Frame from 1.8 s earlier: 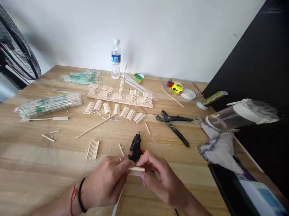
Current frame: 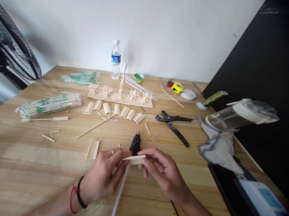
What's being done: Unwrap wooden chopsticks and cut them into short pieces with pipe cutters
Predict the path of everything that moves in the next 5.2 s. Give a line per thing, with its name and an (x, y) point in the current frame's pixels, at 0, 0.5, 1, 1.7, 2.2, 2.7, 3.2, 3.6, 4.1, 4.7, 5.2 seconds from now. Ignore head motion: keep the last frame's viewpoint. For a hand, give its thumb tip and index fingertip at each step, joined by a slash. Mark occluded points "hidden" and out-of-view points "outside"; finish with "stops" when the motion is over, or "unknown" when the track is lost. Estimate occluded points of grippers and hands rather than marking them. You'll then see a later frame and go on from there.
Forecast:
glued wooden stick panel: (134, 160) (142, 160) stops
left hand: (126, 161)/(130, 163) (131, 171)/(125, 181) (122, 178)/(119, 192) (120, 179)/(116, 197) (114, 170)/(117, 197) (120, 180)/(116, 194) (121, 182)/(117, 193) (116, 173)/(115, 194) (120, 176)/(118, 191) (119, 183)/(117, 192) (121, 185)/(118, 192)
right hand: (143, 159)/(138, 158) (150, 156)/(147, 156) stops

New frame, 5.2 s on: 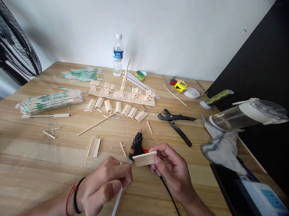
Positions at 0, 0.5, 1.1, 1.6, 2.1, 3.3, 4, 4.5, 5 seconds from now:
glued wooden stick panel: (145, 158) (145, 158) (145, 158) (145, 158) (145, 158) (140, 160) (137, 164) (138, 166) (138, 169)
left hand: (124, 185)/(120, 191) (125, 180)/(119, 189) (126, 183)/(120, 190) (124, 179)/(118, 189) (127, 159)/(118, 174) (134, 162)/(127, 174) (134, 163)/(134, 172) (134, 164)/(135, 172) (135, 168)/(132, 179)
right hand: (155, 153)/(150, 154) (155, 155)/(149, 155) (154, 154)/(149, 154) (155, 154)/(150, 154) (155, 155)/(149, 154) (148, 158)/(146, 160) (147, 161)/(144, 163) (142, 176)/(135, 160) (139, 181)/(133, 164)

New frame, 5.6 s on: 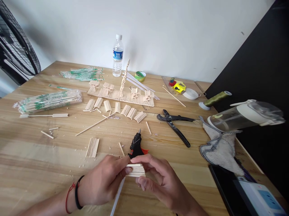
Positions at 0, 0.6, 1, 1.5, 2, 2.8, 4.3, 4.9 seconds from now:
glued wooden stick panel: (135, 170) (135, 171) (136, 169) (130, 161) (153, 122) (152, 125) stops
glued wooden stick panel: (93, 148) (93, 148) (93, 148) (93, 148) (93, 148) (100, 155) (129, 205) outside
left hand: (131, 168)/(129, 178) (129, 167)/(129, 177) (132, 164)/(133, 174) (127, 157)/(126, 148) (91, 157)/(102, 136) (88, 171)/(101, 149) outside outside
right hand: (138, 180)/(130, 163) (138, 180)/(130, 165) (147, 173)/(133, 165) (136, 184)/(129, 147) (154, 126)/(154, 117) (119, 188)/(120, 151) outside outside

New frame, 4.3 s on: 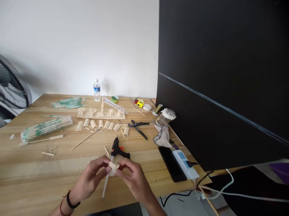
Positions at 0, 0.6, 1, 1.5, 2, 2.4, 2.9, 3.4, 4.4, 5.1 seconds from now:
glued wooden stick panel: (113, 169) (108, 179) (105, 174) (100, 160) (100, 167) (102, 160) (97, 164) (98, 164) (96, 163) (96, 168)
left hand: (112, 167)/(113, 171) (110, 175)/(106, 185) (107, 169)/(105, 177) (97, 158)/(101, 163) (97, 163)/(99, 172) (101, 168)/(106, 161) (96, 165)/(97, 173) (95, 166)/(97, 173) (95, 164)/(96, 174) (93, 167)/(99, 173)
right hand: (113, 170)/(115, 169) (109, 175)/(116, 181) (105, 169)/(109, 177) (101, 156)/(104, 162) (95, 170)/(98, 176) (95, 163)/(100, 168) (101, 163)/(106, 170) (100, 163)/(105, 174) (99, 163)/(104, 172) (99, 165)/(99, 168)

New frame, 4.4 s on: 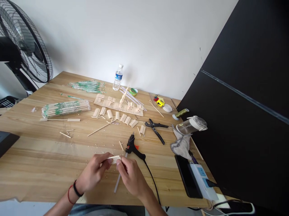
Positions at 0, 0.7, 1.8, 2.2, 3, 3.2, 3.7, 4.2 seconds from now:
glued wooden stick panel: (114, 159) (114, 165) (112, 164) (112, 164) (114, 165) (127, 157) (155, 140) (151, 140)
left hand: (112, 160)/(111, 169) (110, 162)/(115, 169) (109, 163)/(112, 170) (107, 164)/(112, 167) (110, 164)/(115, 169) (112, 164)/(116, 162) (103, 156)/(108, 156) (117, 152)/(122, 139)
right hand: (117, 160)/(122, 171) (117, 162)/(117, 165) (116, 162)/(115, 165) (114, 161)/(112, 165) (117, 163)/(114, 166) (132, 156)/(129, 156) (158, 144)/(156, 142) (137, 154)/(137, 145)

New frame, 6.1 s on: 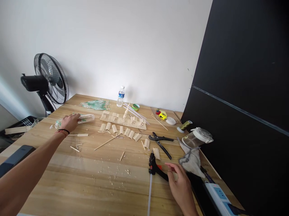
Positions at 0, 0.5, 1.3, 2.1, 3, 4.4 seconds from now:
plastic pack of wrapped chopsticks: (88, 134) (105, 152) (93, 175) (88, 169) (108, 172) (106, 159)
right hand: (170, 170)/(165, 165) (134, 162)/(130, 153) (118, 178)/(119, 173) (126, 168)/(125, 168) (125, 145)/(125, 150) (126, 149)/(126, 153)

